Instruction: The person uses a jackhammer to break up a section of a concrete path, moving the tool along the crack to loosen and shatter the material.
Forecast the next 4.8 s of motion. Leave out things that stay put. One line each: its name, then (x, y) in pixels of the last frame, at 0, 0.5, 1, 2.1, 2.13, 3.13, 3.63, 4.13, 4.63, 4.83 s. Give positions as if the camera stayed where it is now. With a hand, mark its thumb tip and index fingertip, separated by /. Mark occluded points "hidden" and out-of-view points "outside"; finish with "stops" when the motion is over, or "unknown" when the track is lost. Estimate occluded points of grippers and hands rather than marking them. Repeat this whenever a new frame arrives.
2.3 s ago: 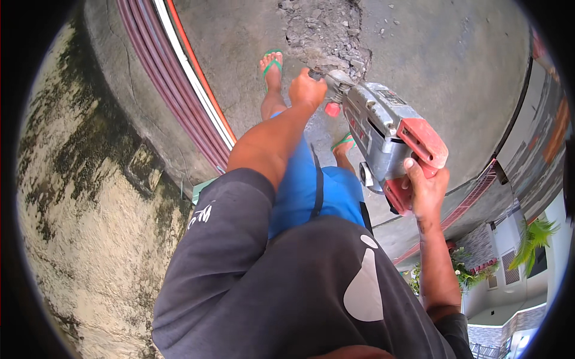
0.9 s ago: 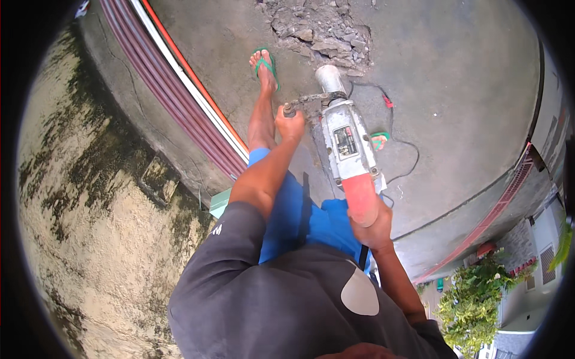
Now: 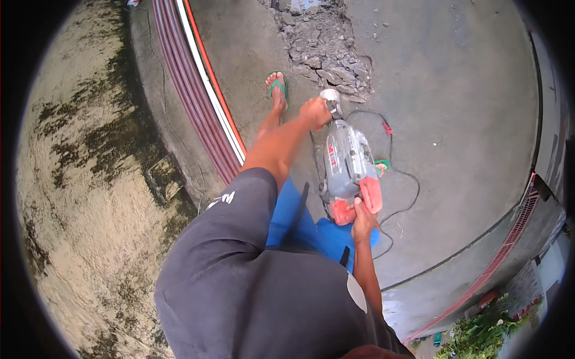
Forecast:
silver and red jackhammer: (349, 160) (383, 186) (368, 175) (356, 118) (357, 117) (354, 114) (349, 120) (348, 126) (350, 132) (351, 133)
left hand: (325, 112)/(325, 108) (325, 131)/(323, 128) (312, 126)/(312, 124) (298, 96)/(292, 92) (299, 96)/(292, 92) (298, 91)/(291, 91) (298, 93)/(290, 91) (296, 96)/(288, 92) (298, 100)/(290, 100) (299, 100)/(291, 100)
right hand: (355, 199)/(360, 196) (410, 251)/(411, 249) (385, 241)/(391, 224) (372, 144)/(375, 142) (373, 143)/(377, 142) (366, 140)/(369, 133) (358, 155)/(362, 147) (354, 162)/(359, 150) (361, 174)/(367, 161) (362, 179)/(368, 166)

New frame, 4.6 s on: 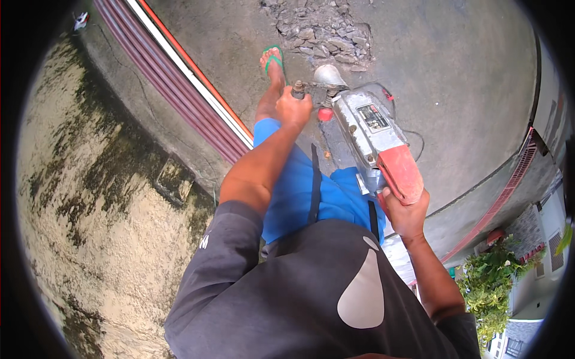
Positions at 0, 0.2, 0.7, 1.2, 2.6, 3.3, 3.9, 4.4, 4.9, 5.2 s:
silver and red jackhammer: (368, 135) (369, 135) (367, 139) (340, 132) (372, 184) (377, 139) (345, 141) (391, 103) (384, 101) (370, 104)
left hand: (304, 94)/(296, 94) (306, 93)/(296, 93) (309, 102)/(299, 103) (290, 101)/(285, 98) (310, 131)/(305, 125) (308, 105)/(297, 103) (286, 98)/(276, 94) (322, 83)/(315, 79) (311, 82)/(302, 79) (302, 86)/(294, 84)
right hand: (386, 189)/(391, 175) (388, 191)/(391, 177) (384, 199)/(385, 186) (348, 186)/(354, 174) (385, 246)/(390, 229) (411, 190)/(414, 184) (355, 199)/(359, 189) (443, 129)/(444, 124) (424, 132)/(425, 128) (402, 148)/(403, 137)

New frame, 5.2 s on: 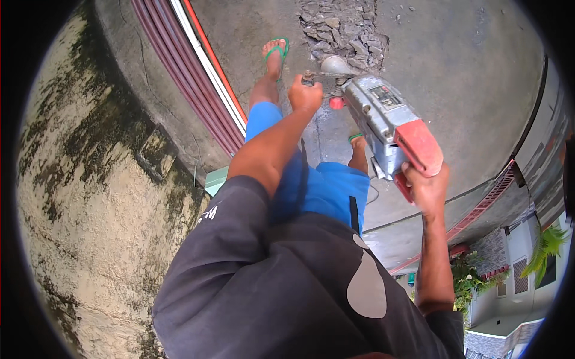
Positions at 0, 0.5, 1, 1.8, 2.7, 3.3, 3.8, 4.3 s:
silver and red jackhammer: (382, 118) (350, 132) (326, 136) (300, 138) (375, 214) (362, 183) (384, 157) (368, 164)
left hand: (315, 84)/(308, 80) (292, 96)/(285, 94) (281, 97)/(274, 93) (283, 97)/(279, 89) (341, 152)/(337, 147) (319, 121)/(310, 113) (329, 97)/(323, 91) (318, 109)/(306, 102)
right hand: (407, 165)/(409, 155) (357, 193)/(362, 173) (329, 196)/(335, 183) (281, 189)/(287, 181) (380, 260)/(383, 255) (361, 233)/(366, 223) (406, 192)/(409, 189) (375, 210)/(381, 203)

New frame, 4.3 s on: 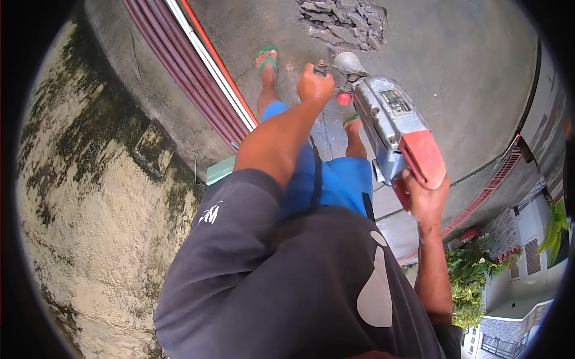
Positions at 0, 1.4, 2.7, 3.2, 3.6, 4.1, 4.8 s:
silver and red jackhammer: (391, 124) (374, 131) (374, 129) (374, 126) (375, 122) (377, 124) (368, 131)
left hand: (327, 75)/(313, 69) (319, 82)/(308, 78) (318, 81)/(307, 76) (318, 79)/(308, 74) (318, 76)/(307, 71) (318, 77)/(309, 74) (317, 98)/(312, 100)
right hand: (410, 170)/(414, 162) (378, 191)/(385, 178) (377, 189)/(388, 176) (379, 186)/(391, 173) (382, 182)/(393, 169) (386, 181)/(396, 169) (381, 183)/(384, 175)

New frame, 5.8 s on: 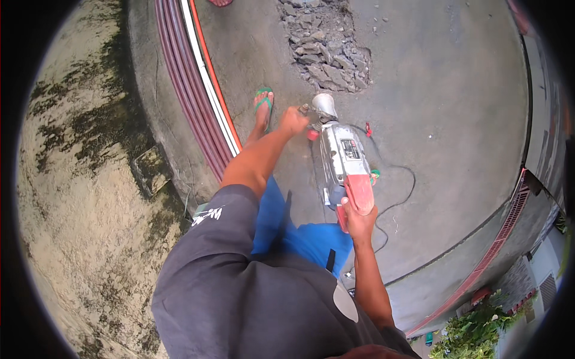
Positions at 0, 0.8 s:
silver and red jackhammer: (345, 162) (363, 189)
left hand: (307, 120)/(303, 114) (314, 131)/(311, 123)
right hand: (343, 202)/(351, 195) (376, 241)/(384, 229)

